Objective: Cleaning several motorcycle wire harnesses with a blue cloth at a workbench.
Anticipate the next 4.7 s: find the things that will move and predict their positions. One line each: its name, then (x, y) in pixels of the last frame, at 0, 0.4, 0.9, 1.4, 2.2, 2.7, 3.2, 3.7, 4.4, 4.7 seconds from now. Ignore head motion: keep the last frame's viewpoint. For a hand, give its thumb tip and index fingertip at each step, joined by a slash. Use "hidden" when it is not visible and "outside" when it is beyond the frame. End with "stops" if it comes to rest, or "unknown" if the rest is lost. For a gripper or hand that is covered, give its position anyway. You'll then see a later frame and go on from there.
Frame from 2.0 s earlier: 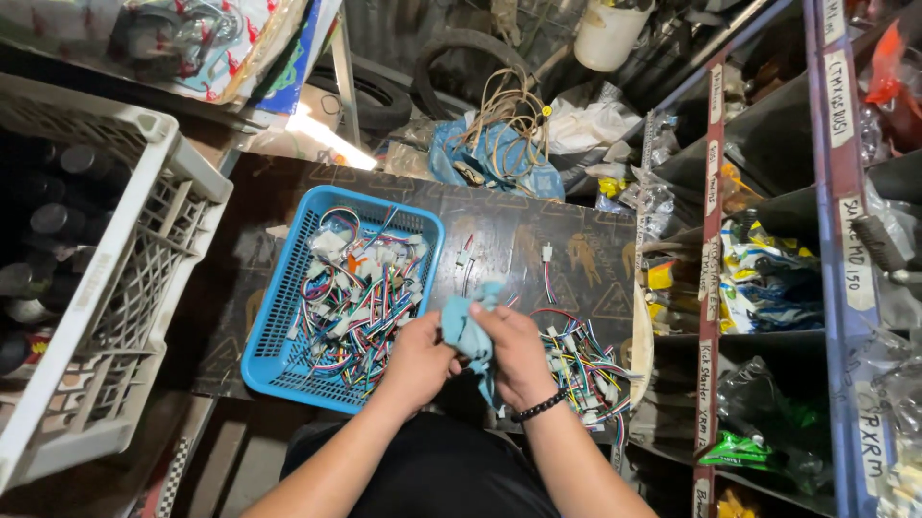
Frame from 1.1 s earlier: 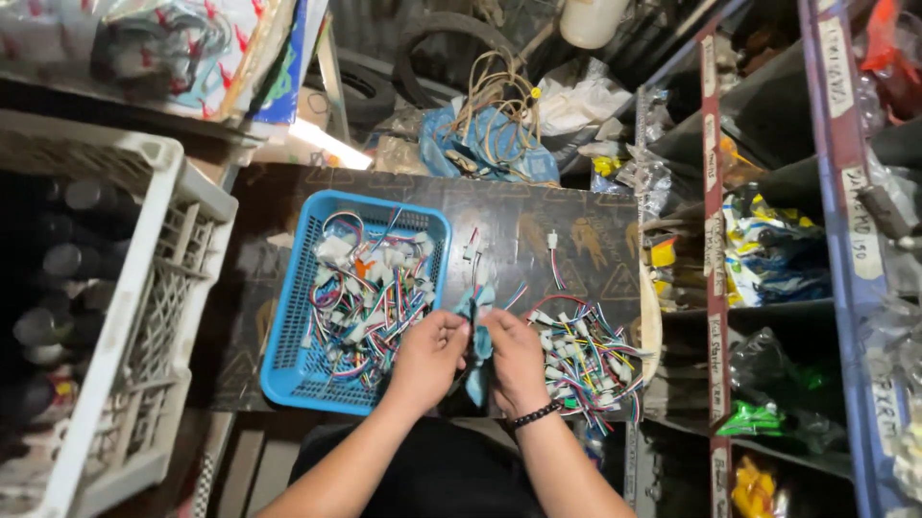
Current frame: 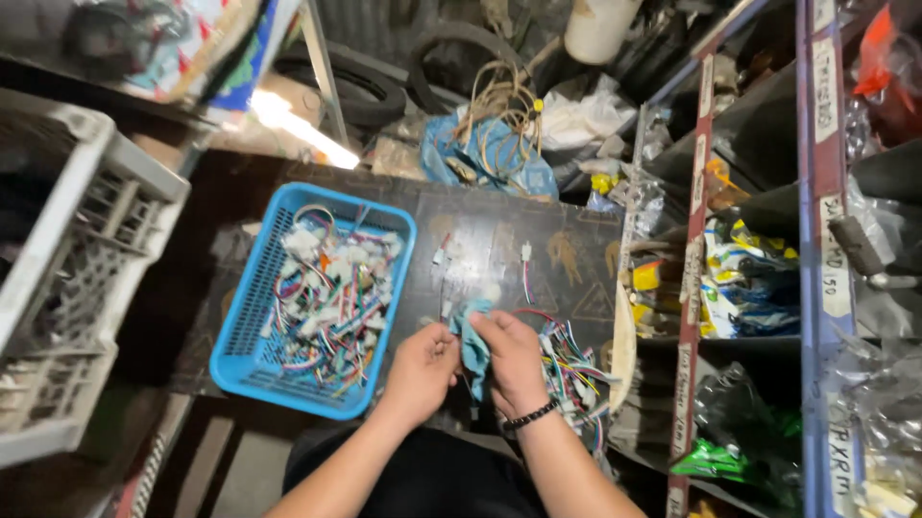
light blue cloth: (473, 342) (447, 344) (445, 342) (432, 343) (426, 341) (434, 335) (431, 335) (426, 346) stops
wire harness with white plug: (478, 305) (466, 303) (457, 300) (419, 313) (414, 319) (435, 288) (444, 289) (436, 299) (442, 302) (443, 302)
left hand: (454, 347)/(462, 349) (438, 347)/(448, 344) (431, 341)/(438, 342) (415, 344)/(421, 345) (417, 348)/(419, 356) (418, 335)/(419, 340) (415, 342)/(419, 345) (408, 339)/(412, 342) stops
right hand: (470, 315)/(473, 323) (450, 317)/(456, 333) (450, 303)/(455, 311) (434, 306)/(439, 315) (428, 305)/(428, 317) (434, 303)/(441, 313) (428, 311)/(429, 314) (422, 319)/(425, 327) (431, 332)/(426, 332) (430, 328)/(425, 329)

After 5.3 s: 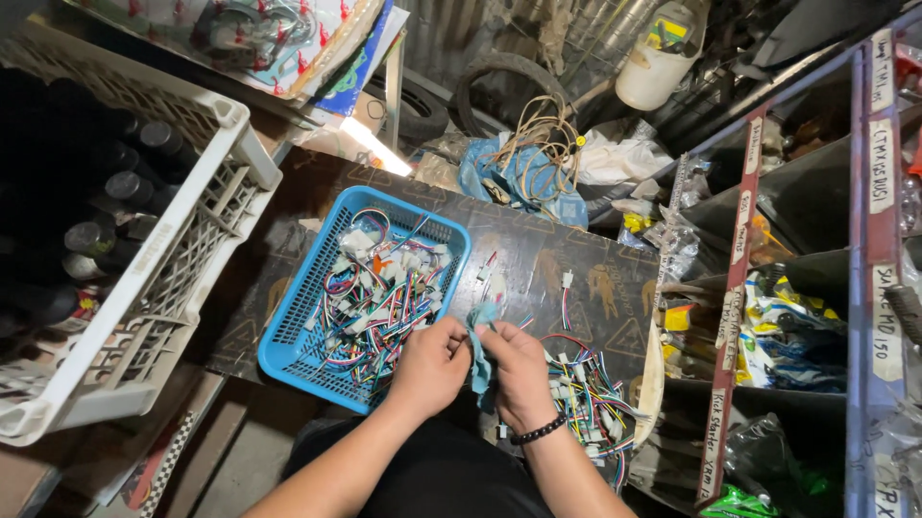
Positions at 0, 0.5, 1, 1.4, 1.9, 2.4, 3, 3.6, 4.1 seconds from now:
light blue cloth: (480, 353) (482, 355) (482, 357) (486, 354) (467, 348) (474, 351) (552, 378) (536, 381) (530, 378)
wire harness with white plug: (490, 299) (496, 299) (516, 314) (479, 327) (454, 325) (463, 329) (553, 339) (539, 353) hidden
left hand: (466, 345)/(464, 350) (474, 344)/(475, 342) (475, 340)/(482, 346) (475, 345)/(472, 350) (450, 344)/(440, 363) (465, 342)/(454, 358) (546, 362)/(545, 351) (535, 365)/(529, 347) (532, 362)/(538, 348)
right hand: (483, 332)/(476, 332) (490, 331)/(485, 337) (493, 332)/(483, 331) (496, 326)/(487, 327) (466, 321)/(465, 333) (470, 317)/(469, 330) (561, 340)/(557, 348) (539, 368)/(549, 357) (534, 359)/(538, 355)

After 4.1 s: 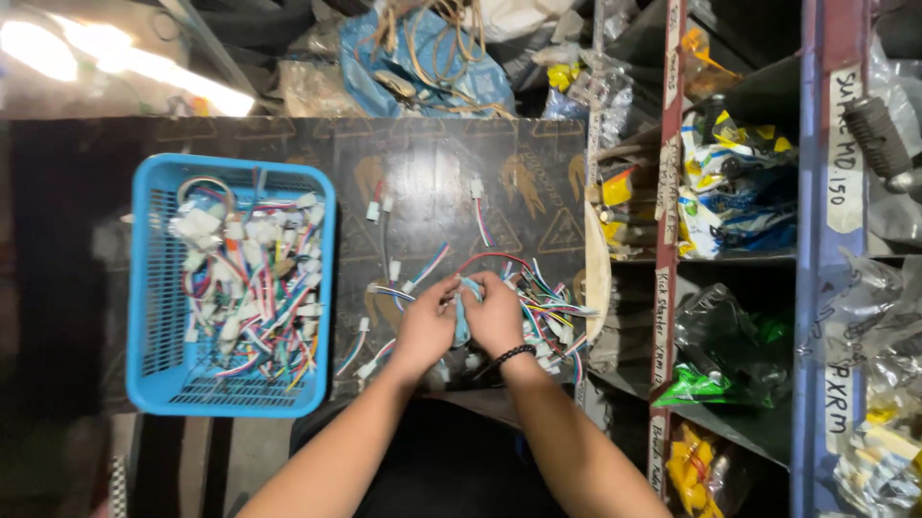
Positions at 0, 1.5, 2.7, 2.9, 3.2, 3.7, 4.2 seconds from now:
light blue cloth: (464, 312) (365, 346) (384, 345) (383, 350) (393, 335) (414, 338) (434, 308)
wire harness with white plug: hidden (360, 293) (367, 315) (366, 321) (372, 313) (381, 318) (385, 314)
left hand: (452, 305)/(459, 283) (346, 326)/(352, 300) (365, 327)/(370, 307) (373, 330)/(375, 311) (370, 331)/(373, 315) (377, 348)/(381, 335) (383, 355)/(388, 349)
right hand: (462, 291)/(469, 283) (386, 297)/(383, 276) (395, 287)/(389, 294) (376, 300)/(367, 302) (403, 295)/(388, 287) (418, 300)/(410, 291) (410, 299)/(402, 290)

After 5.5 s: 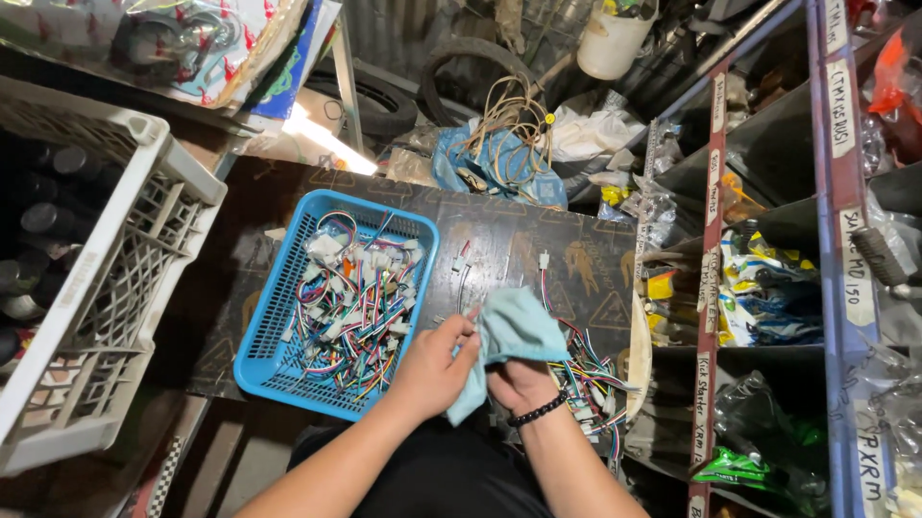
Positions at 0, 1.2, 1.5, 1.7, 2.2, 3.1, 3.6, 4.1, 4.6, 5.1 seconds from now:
light blue cloth: (507, 337) (523, 325) (479, 341) (482, 341) (491, 322) (491, 336) (505, 306) (509, 308) (490, 286) (505, 327)
wire harness with white plug: (473, 319) (454, 310) (462, 326) (459, 326) (451, 319) (469, 318) (475, 312) (475, 299) (459, 282) (487, 294)
left hand: (476, 341)/(475, 338) (448, 316)/(460, 311) (474, 329)/(485, 325) (476, 327)/(486, 325) (450, 326)/(464, 320) (479, 327)/(478, 348) (462, 312)/(482, 326) (471, 316)/(476, 312) (464, 305)/(467, 285) (480, 314)/(487, 298)
right hand: (492, 320)/(482, 312) (534, 323)/(536, 307) (482, 315)/(472, 301) (482, 319)/(478, 305) (519, 310)/(511, 298) (496, 319)/(493, 311) (514, 307)/(504, 300) (528, 291)/(521, 294) (510, 307)/(503, 313) (534, 302)/(520, 302)

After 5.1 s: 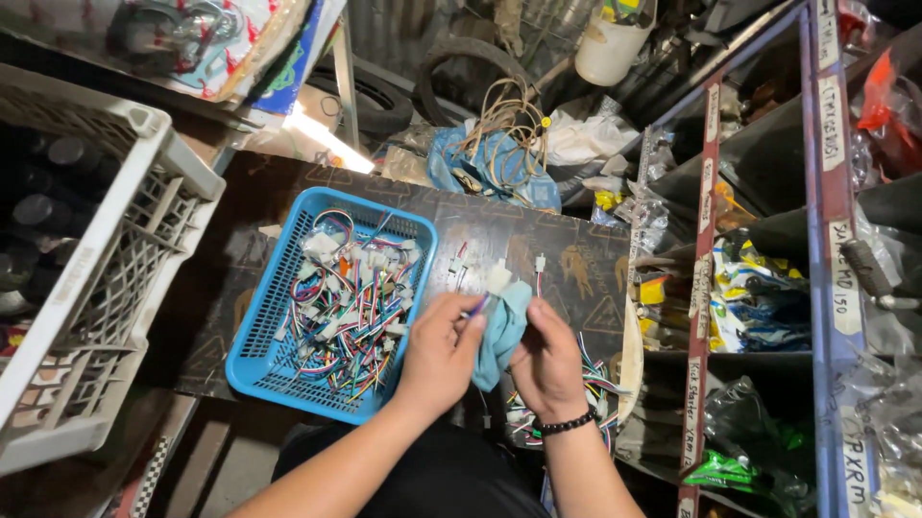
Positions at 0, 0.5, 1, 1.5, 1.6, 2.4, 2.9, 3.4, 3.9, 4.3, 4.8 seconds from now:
light blue cloth: (501, 331) (503, 336) (494, 328) (493, 334) (485, 322) (516, 319) (475, 335) (454, 355) (385, 334) (404, 339) (512, 376)
wire harness with white plug: (484, 298) (506, 303) (510, 305) (516, 293) (513, 294) (494, 322) (494, 299) (440, 297) (354, 298) (395, 292) (499, 347)
left hand: (477, 318)/(484, 301) (488, 341)/(504, 320) (478, 338)/(478, 336) (481, 341)/(481, 345) (476, 341)/(480, 345) (483, 355)/(486, 348) (455, 352)/(459, 355) (426, 345)/(427, 343) (365, 347)/(358, 333) (387, 347)/(384, 340) (504, 373)/(506, 362)
right hand: (530, 307)/(517, 306) (505, 328)/(506, 326) (505, 329)/(496, 318) (503, 331)/(496, 326) (500, 330)/(493, 323) (522, 320)/(524, 313) (472, 333)/(475, 339) (444, 328)/(450, 317) (377, 310)/(370, 312) (399, 313)/(392, 316) (515, 350)/(507, 348)

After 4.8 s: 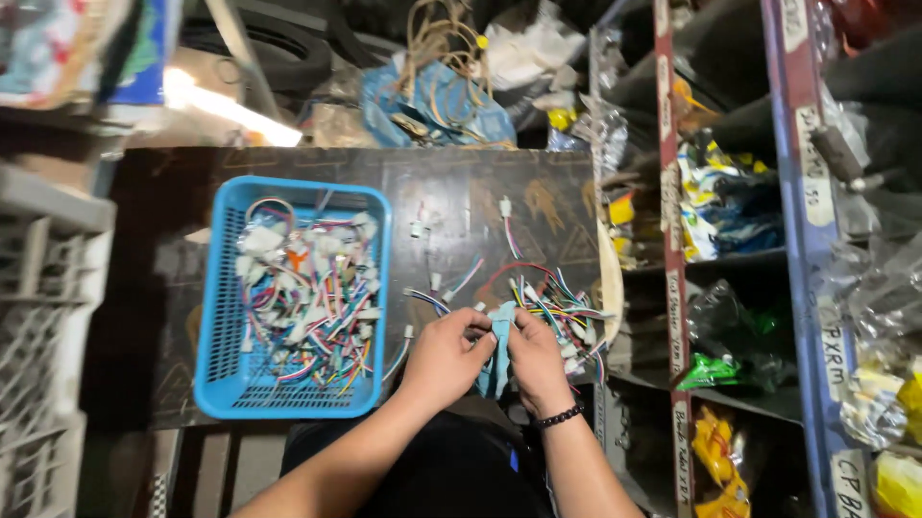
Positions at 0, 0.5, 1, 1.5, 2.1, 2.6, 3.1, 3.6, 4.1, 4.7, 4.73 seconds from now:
light blue cloth: (498, 342) (516, 288) (510, 255) (507, 266) (447, 323) (393, 336) (415, 351) (434, 368) (440, 369) (447, 361) (448, 362)
wire harness with white plug: (510, 229) (510, 229) (502, 214) (507, 223) (433, 272) (362, 307) (379, 322) (405, 345) (412, 341) (419, 340) (421, 341)
left hand: (490, 343)/(489, 330) (509, 286)/(504, 274) (504, 240)/(494, 226) (489, 241)/(491, 234) (428, 286)/(429, 282) (377, 335)/(380, 327) (385, 343)/(382, 333) (415, 363)/(410, 354) (422, 373)/(415, 362) (430, 367)/(427, 366) (429, 366)/(425, 364)
right hand: (496, 315)/(488, 315) (517, 268)/(511, 265) (513, 234)/(510, 230) (511, 239)/(502, 239) (440, 292)/(433, 285) (374, 303)/(369, 294) (404, 309)/(391, 315) (419, 330)/(403, 331) (426, 334)/(420, 337) stops

